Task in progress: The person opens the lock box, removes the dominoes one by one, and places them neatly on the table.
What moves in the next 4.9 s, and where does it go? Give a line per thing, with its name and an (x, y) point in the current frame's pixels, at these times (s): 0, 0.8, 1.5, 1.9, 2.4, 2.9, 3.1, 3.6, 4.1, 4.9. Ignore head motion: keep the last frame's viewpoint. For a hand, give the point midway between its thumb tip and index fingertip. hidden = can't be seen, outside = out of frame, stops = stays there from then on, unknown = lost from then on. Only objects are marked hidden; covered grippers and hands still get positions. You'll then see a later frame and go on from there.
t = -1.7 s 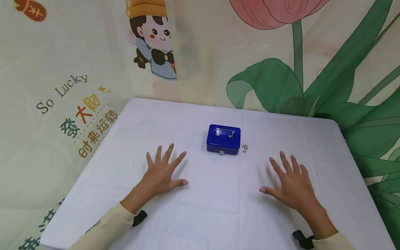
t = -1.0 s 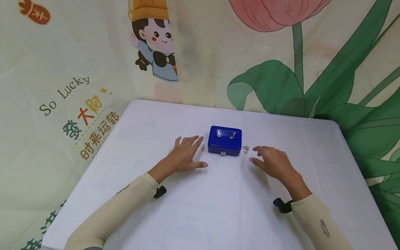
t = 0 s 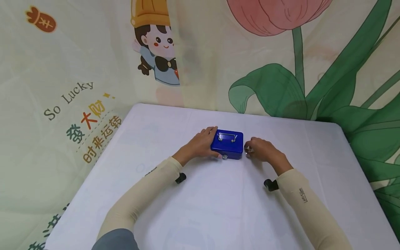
small silver keys on a ring: (248, 151) (248, 152) (249, 153) (249, 154) (249, 156) (249, 155) (250, 156) (249, 159) (247, 159) (236, 163)
right hand: (235, 152) (236, 153) (239, 154) (239, 155) (238, 156) (238, 156) (238, 156) (238, 158) (233, 161) (225, 164)

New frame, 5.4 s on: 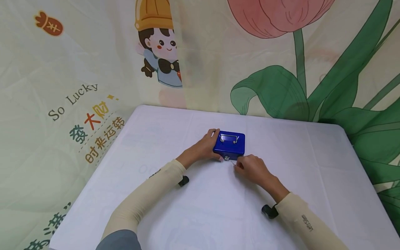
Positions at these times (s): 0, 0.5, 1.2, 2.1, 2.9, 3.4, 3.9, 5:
small silver keys on a ring: (235, 164) (231, 164) (228, 162) (229, 162) (228, 162) (226, 163) stops
right hand: (224, 167) (221, 167) (218, 167) (220, 167) (220, 167) (215, 167) stops

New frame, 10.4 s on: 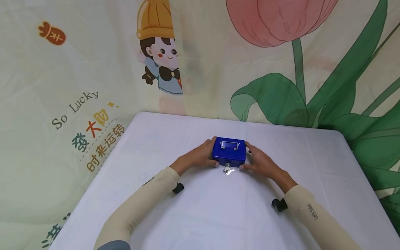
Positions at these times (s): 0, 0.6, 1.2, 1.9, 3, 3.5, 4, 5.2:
left hand: (207, 149) (208, 149) (208, 148) (207, 147) (205, 140) (205, 138) (205, 136) (206, 134)
right hand: (231, 153) (232, 152) (232, 152) (233, 151) (233, 146) (234, 143) (233, 141) (233, 139)

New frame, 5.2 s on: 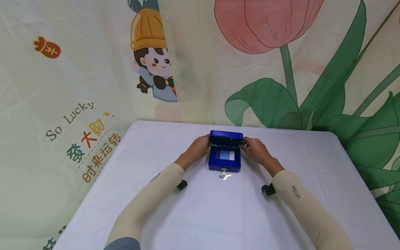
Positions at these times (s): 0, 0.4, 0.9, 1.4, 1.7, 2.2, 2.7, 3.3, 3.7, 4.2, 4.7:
left hand: (202, 139) (202, 139) (202, 140) (202, 139) (202, 139) (201, 140) (201, 144) (208, 152) (208, 154) stops
right hand: (229, 144) (229, 143) (229, 143) (228, 143) (228, 143) (230, 145) (231, 142) (226, 144) (216, 151) (210, 155) (207, 155)

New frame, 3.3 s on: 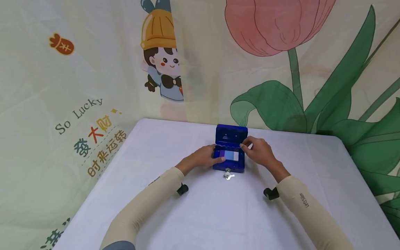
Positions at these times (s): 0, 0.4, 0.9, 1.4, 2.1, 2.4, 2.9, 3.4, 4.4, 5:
right hand: (230, 145) (221, 152) (214, 155) (211, 155) (209, 156) (209, 157) (207, 158) stops

